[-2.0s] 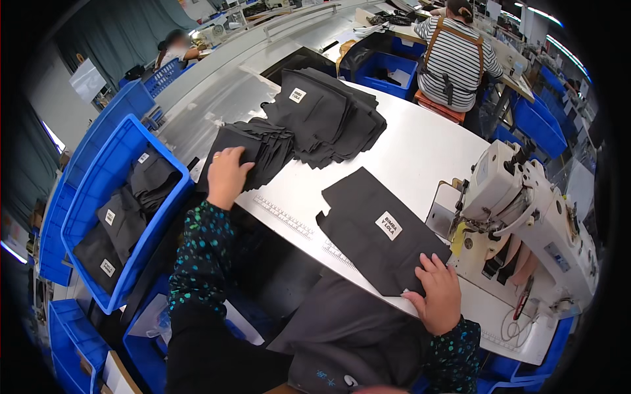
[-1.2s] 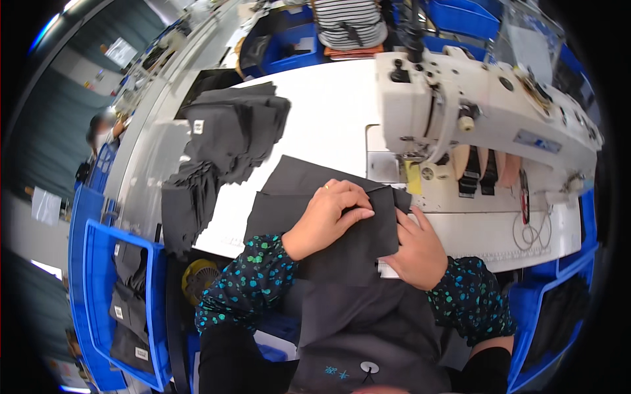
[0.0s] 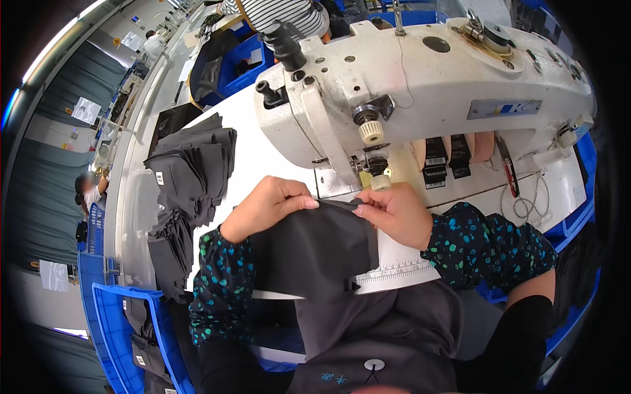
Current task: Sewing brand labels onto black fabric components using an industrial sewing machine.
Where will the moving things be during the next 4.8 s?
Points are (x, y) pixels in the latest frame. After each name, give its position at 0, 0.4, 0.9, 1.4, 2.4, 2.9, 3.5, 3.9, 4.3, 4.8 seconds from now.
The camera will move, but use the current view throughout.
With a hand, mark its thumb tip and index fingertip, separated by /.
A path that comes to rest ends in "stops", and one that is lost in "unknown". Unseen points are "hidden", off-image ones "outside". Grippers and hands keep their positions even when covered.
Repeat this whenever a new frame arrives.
black fabric panel with white brand patch: (371, 241) (252, 207) (250, 210) (248, 208) (253, 214) (279, 275) (310, 270) (320, 270) stops
plain black fabric panel: (311, 246) (315, 247) (314, 248) (315, 253) (320, 252) (289, 265) (285, 218) stops
left hand: (314, 208)/(306, 205) (336, 201)/(337, 205) (340, 209)/(335, 210) (340, 218)/(343, 219) (351, 206)/(349, 205) (278, 232)/(275, 228) (348, 192)/(347, 190) stops
right hand: (356, 212)/(354, 206) (359, 215)/(352, 205) (359, 215)/(357, 208) (357, 221)/(358, 216) (362, 214)/(359, 204) (327, 262)/(339, 254) (378, 235)/(368, 226) (377, 227)/(367, 216) (377, 228)/(368, 218) (377, 224)/(365, 212)

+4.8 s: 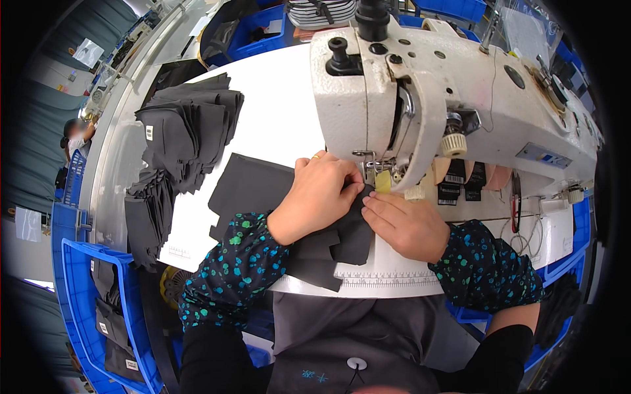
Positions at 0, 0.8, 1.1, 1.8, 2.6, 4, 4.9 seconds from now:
black fabric panel with white brand patch: (311, 266) (317, 257) (317, 257) (316, 255) (318, 250) (334, 258) (335, 245)
plain black fabric panel: (284, 199) (291, 196) (290, 194) (289, 194) (294, 193) (288, 191) (285, 185)
left hand: (353, 186)/(352, 184) (358, 167)/(361, 160) (359, 167)/(363, 159) (360, 164)/(363, 154) (353, 168)/(352, 154) (343, 214)/(362, 198) (340, 193)/(361, 181)
right hand: (379, 227)/(370, 211) (385, 211)/(374, 196) (384, 208)/(375, 198) (384, 205)/(376, 196) (382, 216)/(374, 205) (369, 239)/(367, 229) (456, 189)/(457, 170)

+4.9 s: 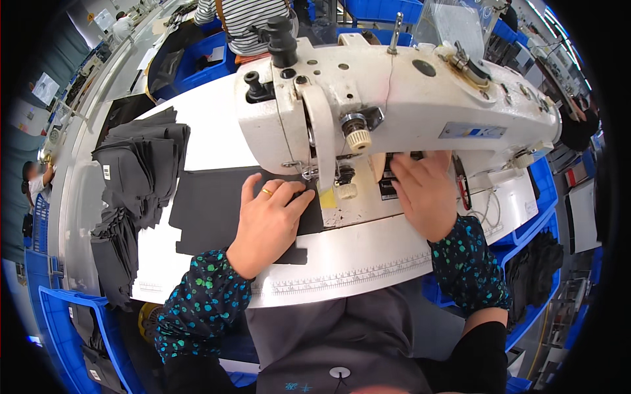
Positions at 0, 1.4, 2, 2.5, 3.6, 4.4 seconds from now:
wide black care label with barcode: (389, 185) (332, 239) (329, 217) (331, 219) (330, 222) hidden
small black printed label: hidden (369, 201) (313, 208) (316, 206) (326, 246) (332, 236)
left hand: (290, 207)/(308, 193) (332, 228)/(337, 233) (292, 212)/(293, 183) (299, 214)/(299, 201) (317, 244)/(313, 239) (325, 240)/(322, 234)
right hand: (401, 183)/(397, 166) (387, 236)/(379, 224) (329, 214)/(326, 206) (334, 213)/(330, 201) (321, 218)/(322, 211) (327, 211)/(326, 203)

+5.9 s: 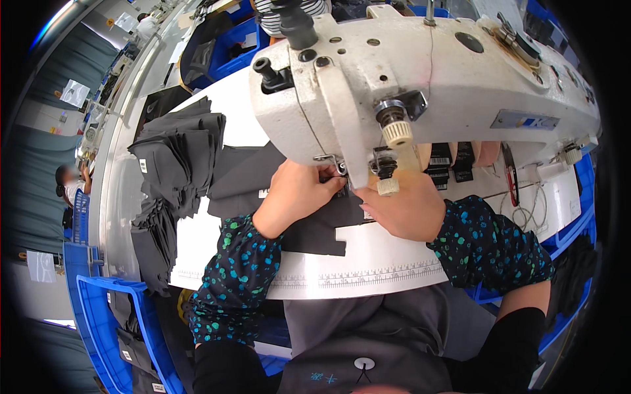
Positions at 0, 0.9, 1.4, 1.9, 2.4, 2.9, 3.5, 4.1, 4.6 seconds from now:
black fabric panel with white brand patch: (311, 234) (311, 234) (337, 246) (339, 245) (332, 246) (331, 231) (337, 231) (263, 183) (264, 185)
plain black fabric panel: (256, 177) (232, 162) (276, 199) (278, 199) (275, 198) (270, 187) (274, 184) (262, 172) (260, 174)
wide black care label with barcode: (340, 190) (327, 188) hidden hidden hidden hidden hidden hidden hidden
left hand: (339, 182)/(327, 176) (286, 154)/(291, 136) (311, 225)/(340, 193) (326, 214)/(346, 194) (332, 215)/(350, 198) (333, 201)/(347, 185) (328, 219)/(347, 203) (326, 182)/(343, 170) (304, 186)/(308, 167)
right hand: (367, 211)/(371, 200) (370, 206)/(362, 194) (371, 205)/(369, 195) (370, 206)/(368, 196) (375, 205)/(371, 197) (380, 199)/(378, 192) (375, 215)/(366, 206) (373, 192)/(376, 187) (371, 212)/(362, 202)

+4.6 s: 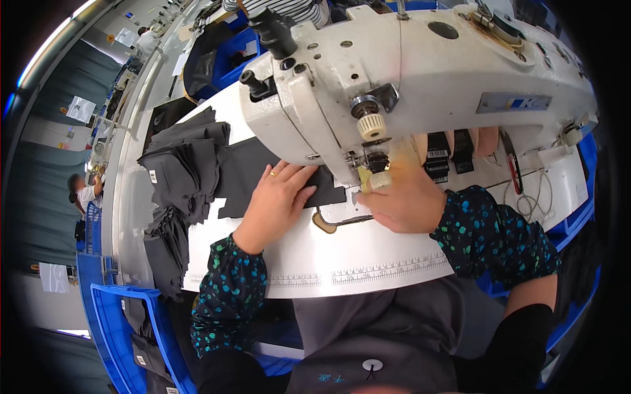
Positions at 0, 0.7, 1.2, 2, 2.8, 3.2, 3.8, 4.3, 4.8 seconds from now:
black fabric panel with white brand patch: (266, 187) (292, 259) (322, 256) (326, 256) (328, 255) (321, 244) (322, 243) (326, 237) (324, 230)
plain black fabric panel: (264, 177) (291, 254) (322, 252) (326, 253) (329, 250) (322, 239) (323, 239) (326, 231) (324, 226)
left hand: (309, 188)/(312, 168) (328, 216)/(322, 184) (344, 197)/(330, 191) (339, 187)/(343, 183) (339, 214)/(338, 184) (349, 304)/(355, 295) (356, 311)/(359, 298) (343, 263)/(339, 221) (328, 145)/(328, 134)
right hand: (375, 209)/(366, 199) (371, 240)/(361, 230) (371, 240)/(365, 231) (373, 235)/(365, 225) (381, 260)/(370, 246) (377, 312)/(375, 304) (383, 323)/(377, 311) (385, 311)/(376, 297) (380, 299)/(373, 286)

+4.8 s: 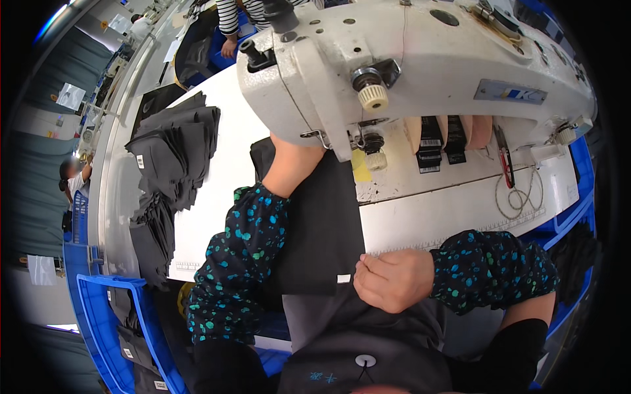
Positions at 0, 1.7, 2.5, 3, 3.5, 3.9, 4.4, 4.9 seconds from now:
black fabric panel with white brand patch: (314, 217) (304, 167) (296, 142) (288, 142) (283, 210) (283, 216) (283, 214) (282, 208)
plain black fabric panel: (314, 214) (302, 162) (292, 138) (283, 138) (282, 206) (283, 213) (282, 212) (282, 205)
left hand: (319, 133)/(320, 122) (328, 138)/(326, 117) (334, 122)/(332, 97) (323, 124)/(320, 97) (296, 170)/(270, 152) (332, 188)/(325, 175) (331, 179)/(322, 177) (330, 170)/(327, 169)
right hand: (370, 289)/(362, 275) (358, 206)/(358, 185) (356, 194)/(353, 166) (357, 202)/(351, 175) (353, 257)/(337, 223) (358, 233)/(345, 221) (361, 232)/(350, 219) (365, 225)/(354, 212)

